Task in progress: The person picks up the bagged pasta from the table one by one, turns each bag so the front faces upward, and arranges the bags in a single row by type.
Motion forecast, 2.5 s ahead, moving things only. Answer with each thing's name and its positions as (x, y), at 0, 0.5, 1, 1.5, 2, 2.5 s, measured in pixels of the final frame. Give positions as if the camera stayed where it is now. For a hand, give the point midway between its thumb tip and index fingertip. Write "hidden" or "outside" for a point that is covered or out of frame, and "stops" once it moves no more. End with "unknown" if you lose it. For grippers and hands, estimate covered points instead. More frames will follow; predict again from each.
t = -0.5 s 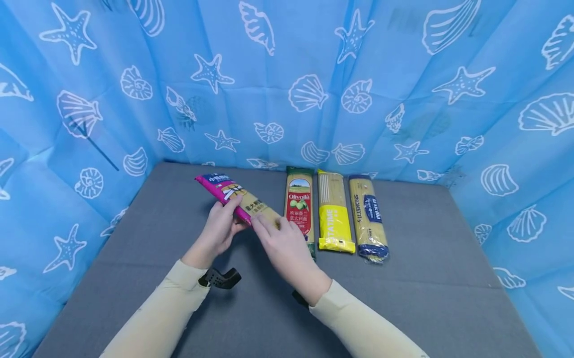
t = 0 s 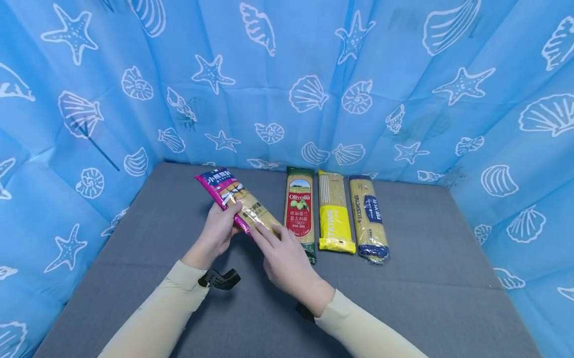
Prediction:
magenta and purple spaghetti bag: (247, 212) (244, 215) (252, 227) (255, 226) (258, 221) (256, 222)
left hand: (241, 197) (238, 195) (249, 203) (254, 211) (255, 218) (253, 227)
right hand: (260, 245) (275, 235) (277, 241) (278, 239) (275, 232) (264, 242)

